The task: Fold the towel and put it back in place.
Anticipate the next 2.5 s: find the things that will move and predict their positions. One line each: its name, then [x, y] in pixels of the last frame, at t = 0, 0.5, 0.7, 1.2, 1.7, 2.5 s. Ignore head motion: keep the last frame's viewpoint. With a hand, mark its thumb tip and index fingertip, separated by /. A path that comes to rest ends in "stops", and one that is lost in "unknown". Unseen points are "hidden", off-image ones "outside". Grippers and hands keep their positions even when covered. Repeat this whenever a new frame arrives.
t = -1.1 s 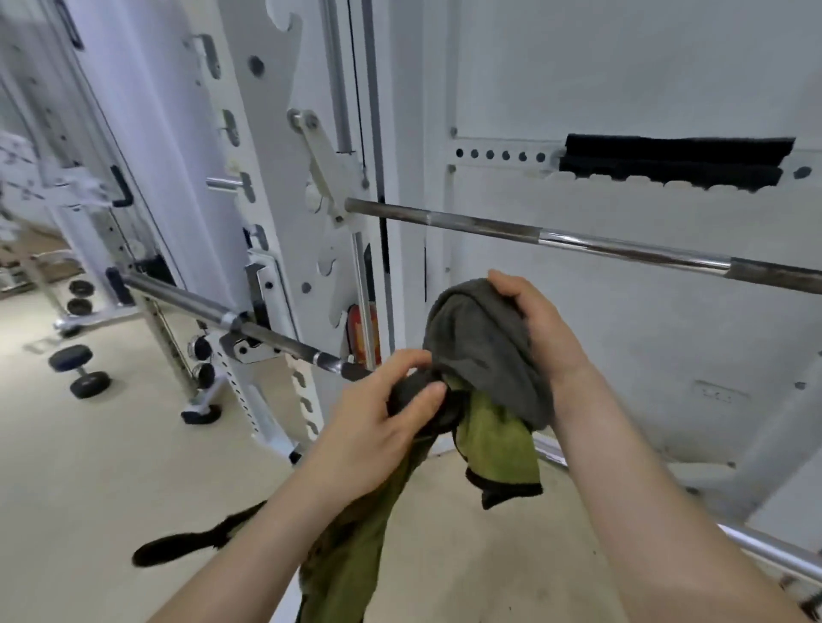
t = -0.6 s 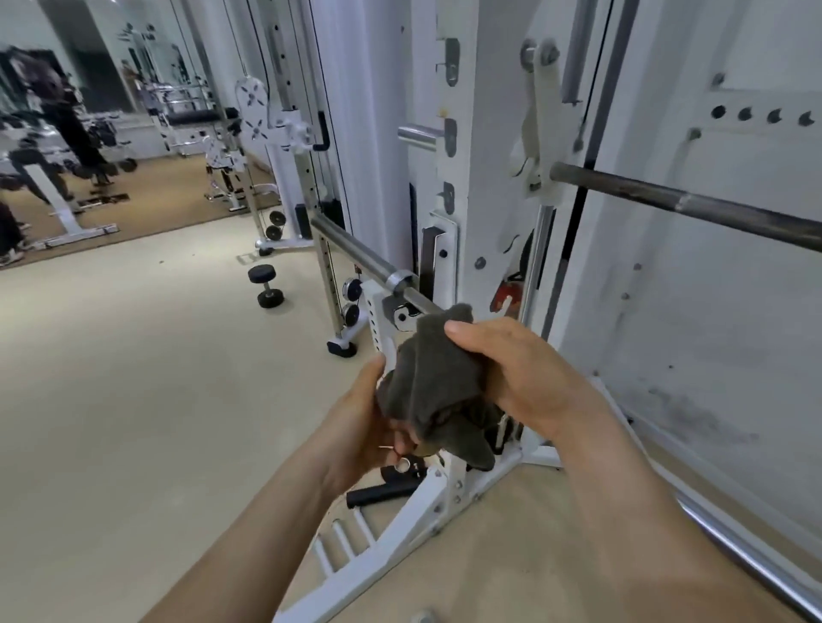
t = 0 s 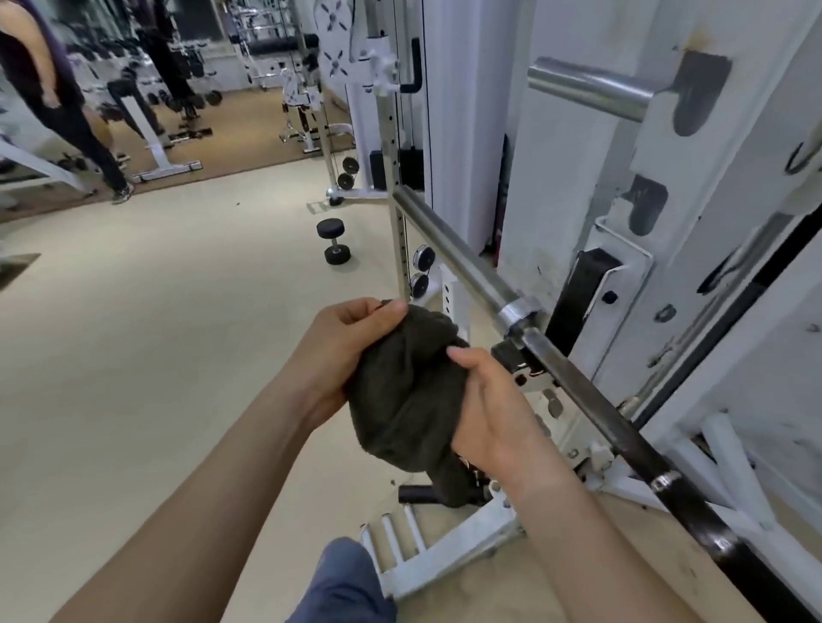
dark gray towel with green underside: [408, 392] [345, 263] [323, 241] [338, 157] [420, 133] [458, 201]
left hand: [411, 295]/[402, 334] [297, 165]/[304, 172] [287, 174]/[291, 179] [301, 115]/[303, 117] [380, 94]/[380, 97] [425, 193]/[420, 185]
right hand: [446, 350]/[412, 338] [412, 255]/[394, 254] [372, 243]/[369, 249] [361, 98]/[362, 110] [472, 108]/[476, 122] [491, 229]/[493, 236]

